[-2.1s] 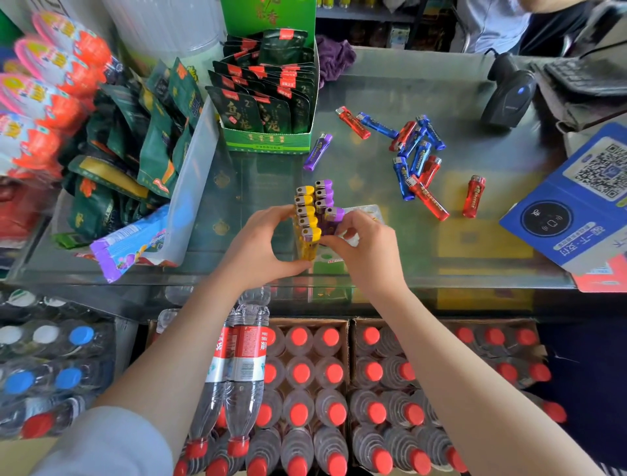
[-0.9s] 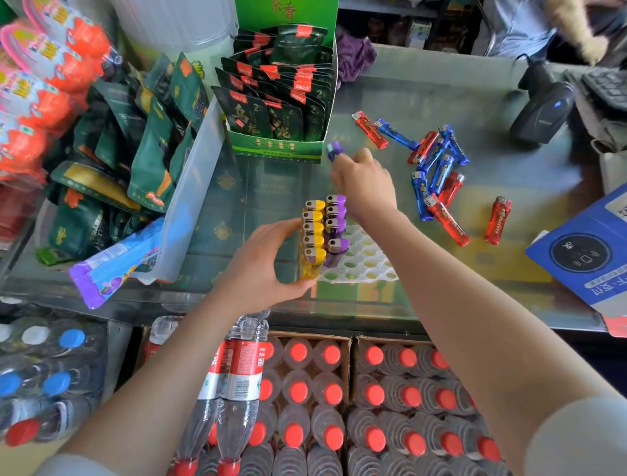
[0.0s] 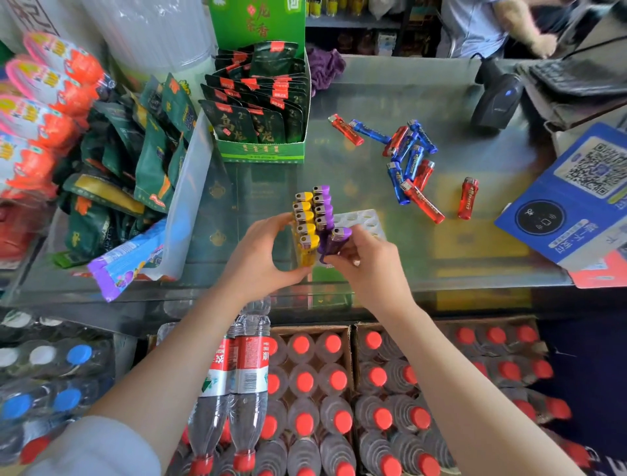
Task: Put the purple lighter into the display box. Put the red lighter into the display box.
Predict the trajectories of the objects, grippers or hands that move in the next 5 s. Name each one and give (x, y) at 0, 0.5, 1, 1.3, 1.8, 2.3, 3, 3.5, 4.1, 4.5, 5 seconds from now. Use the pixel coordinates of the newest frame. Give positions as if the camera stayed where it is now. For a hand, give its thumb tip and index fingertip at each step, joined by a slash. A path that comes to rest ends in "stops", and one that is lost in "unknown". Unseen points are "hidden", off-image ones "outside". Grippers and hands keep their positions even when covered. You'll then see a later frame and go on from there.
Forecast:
clear plastic lighter display tray: (338, 240) (339, 238) (371, 249) (385, 248) (385, 250) (380, 249) (388, 249) (385, 251) (381, 252) (381, 251) (380, 237)
purple lighter: (336, 242) (331, 243) (357, 250) stops
red lighter: (422, 201) (422, 201) (422, 201) (418, 195) (403, 205) (398, 205) (404, 194) stops
red lighter: (467, 198) (467, 198) (467, 198) (467, 198) (467, 198) (467, 198) (453, 190) (419, 221) (406, 223) (399, 217) (388, 191)
left hand: (316, 267)/(304, 219) (315, 269)/(308, 223) (343, 273)/(334, 219) (357, 272)/(348, 212) (359, 274)/(340, 217) (359, 275)/(340, 218) (360, 279)/(340, 221) (362, 278)/(341, 220) (364, 278)/(343, 220) (366, 276)/(345, 220) (357, 264)/(335, 209)
right hand: (327, 258)/(340, 251) (326, 256)/(335, 247) (428, 228)/(426, 219) (431, 201)/(425, 193) (385, 219)/(387, 211) (375, 222)/(380, 214) (457, 198)/(461, 197) (399, 236)/(403, 222) (386, 236)/(389, 229) (382, 234)/(387, 229) (432, 178)/(428, 181)

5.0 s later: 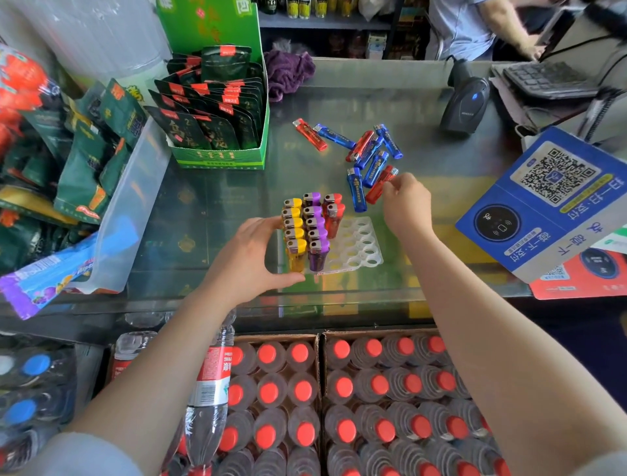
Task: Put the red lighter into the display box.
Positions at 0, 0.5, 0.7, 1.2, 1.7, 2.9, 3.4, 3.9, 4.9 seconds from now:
clear plastic lighter display tray: (333, 246) (334, 244) (333, 244) (328, 245) (326, 247) (321, 235) stops
red lighter: (381, 184) (386, 183) (400, 197) (355, 225) (337, 219) (315, 207) stops
red lighter: (361, 145) (361, 145) (361, 145) (361, 145) (361, 145) (361, 145) (354, 153) (355, 152) (334, 225)
left hand: (307, 275)/(288, 217) (306, 271)/(289, 213) (307, 270)/(291, 212) (308, 271)/(293, 216) (306, 270)/(292, 215) (298, 258)/(284, 209) stops
right hand: (392, 184)/(390, 187) (394, 201)/(395, 199) (379, 205)/(386, 190) (337, 229)/(340, 226) (329, 234)/(336, 224) (342, 212)/(341, 210) (368, 161)/(352, 153) (372, 153)/(356, 143) (327, 240)/(329, 227)

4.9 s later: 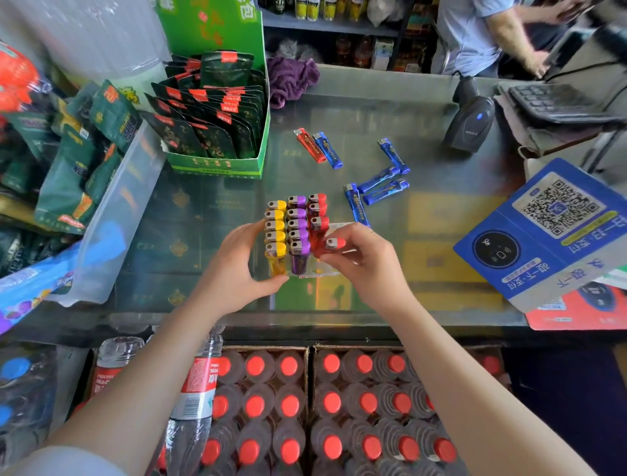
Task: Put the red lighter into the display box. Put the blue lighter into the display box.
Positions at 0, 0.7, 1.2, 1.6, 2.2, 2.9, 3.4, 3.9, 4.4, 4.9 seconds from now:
clear plastic lighter display tray: (313, 251) (311, 252) (299, 246) (296, 244) (295, 247) (300, 259) (306, 258) stops
red lighter: (329, 244) (320, 243) (312, 243) stops
red lighter: (310, 145) (310, 145) (310, 145) (299, 143) (323, 246) (310, 266) (314, 267) stops
blue lighter: (356, 204) (356, 204) (356, 204) (356, 204) (356, 204) (356, 204) (356, 204) (347, 197) (331, 213) (330, 214)
left hand: (290, 273)/(281, 224) (293, 278)/(279, 226) (271, 272)/(260, 222) (269, 271)/(260, 222) (277, 276)/(267, 229) (281, 290)/(267, 239) (283, 283)/(275, 230) (283, 285)/(270, 227) (283, 284)/(270, 224) (283, 282)/(275, 229)
right hand: (321, 259)/(323, 247) (318, 261)/(328, 248) (309, 158)/(311, 148) (314, 152)/(319, 145) (310, 266)/(317, 256) (307, 279)/(320, 276) (336, 269)/(335, 262) (351, 214)/(357, 217) (330, 232)/(330, 224) (330, 234)/(334, 228)

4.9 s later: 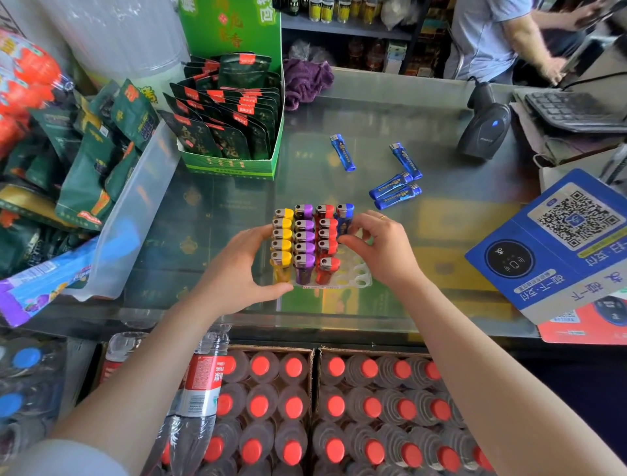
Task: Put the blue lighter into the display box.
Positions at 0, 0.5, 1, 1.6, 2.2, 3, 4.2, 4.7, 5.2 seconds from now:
blue lighter: (343, 153) (343, 153) (339, 148) (385, 212) (353, 235) (347, 223) (348, 217) stops
blue lighter: (399, 197) (399, 197) (399, 197) (399, 197) (399, 197) (399, 197) (386, 199) (402, 194) (353, 238)
right hand: (341, 237)/(346, 231) (370, 183)/(350, 177) (346, 161)/(352, 163) (369, 236)/(375, 225) (339, 247)/(344, 242) (340, 231)/(355, 227) (399, 189)/(403, 189) (412, 210)/(412, 193) (343, 255)/(344, 239)

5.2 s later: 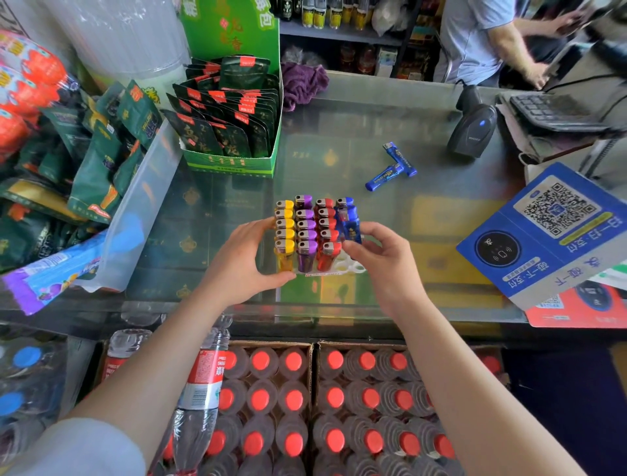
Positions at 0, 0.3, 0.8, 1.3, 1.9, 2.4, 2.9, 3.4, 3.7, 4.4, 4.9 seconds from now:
clear plastic lighter display tray: (321, 249) (320, 249) (320, 249) (323, 247) (323, 247) (321, 246) (320, 247) (321, 243) (324, 239) (326, 237) (318, 257)
blue lighter: (384, 177) (384, 177) (384, 177) (384, 177) (372, 180) (372, 241) (347, 239) (345, 241) (340, 240) stops
blue lighter: (400, 159) (400, 159) (400, 159) (400, 159) (400, 159) (400, 159) (400, 159) (400, 159) (400, 159) (372, 196) (379, 225)
left hand: (298, 271)/(286, 219) (297, 272)/(285, 221) (298, 273)/(286, 221) (299, 271)/(285, 218) (297, 272)/(285, 216) (299, 271)/(288, 219) (299, 270)/(287, 217) (305, 266)/(290, 217) (306, 263)/(288, 212) (306, 260)/(292, 210) (299, 284)/(284, 234)
right hand: (341, 247)/(342, 232) (340, 243)/(349, 230) (340, 242)/(349, 239) (367, 228)/(369, 208) (379, 191)/(380, 188) (359, 253)/(362, 238) (340, 249)/(353, 243) (339, 252)/(356, 247) (395, 186)/(388, 186) (388, 202)/(379, 195) (373, 243)/(378, 228)

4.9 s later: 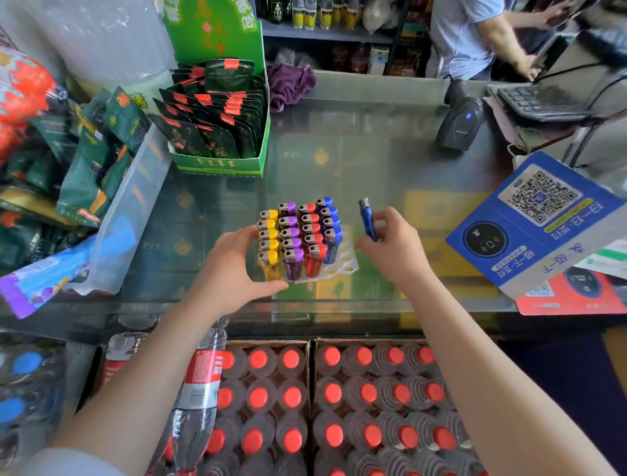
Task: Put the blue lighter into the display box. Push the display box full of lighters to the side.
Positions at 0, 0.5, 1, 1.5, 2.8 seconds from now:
clear plastic lighter display tray: (308, 254) (302, 260) (304, 261) (303, 258) (219, 190)
blue lighter: (367, 220) (344, 258) (331, 259) stops
left hand: (289, 281)/(274, 233) (286, 290)/(267, 240) (285, 290)/(267, 239) (278, 284)/(258, 248) (178, 238)/(176, 226)
right hand: (362, 238)/(367, 223) (331, 268)/(332, 279) (323, 272)/(329, 258) (323, 282)/(341, 242) (234, 215)/(263, 189)

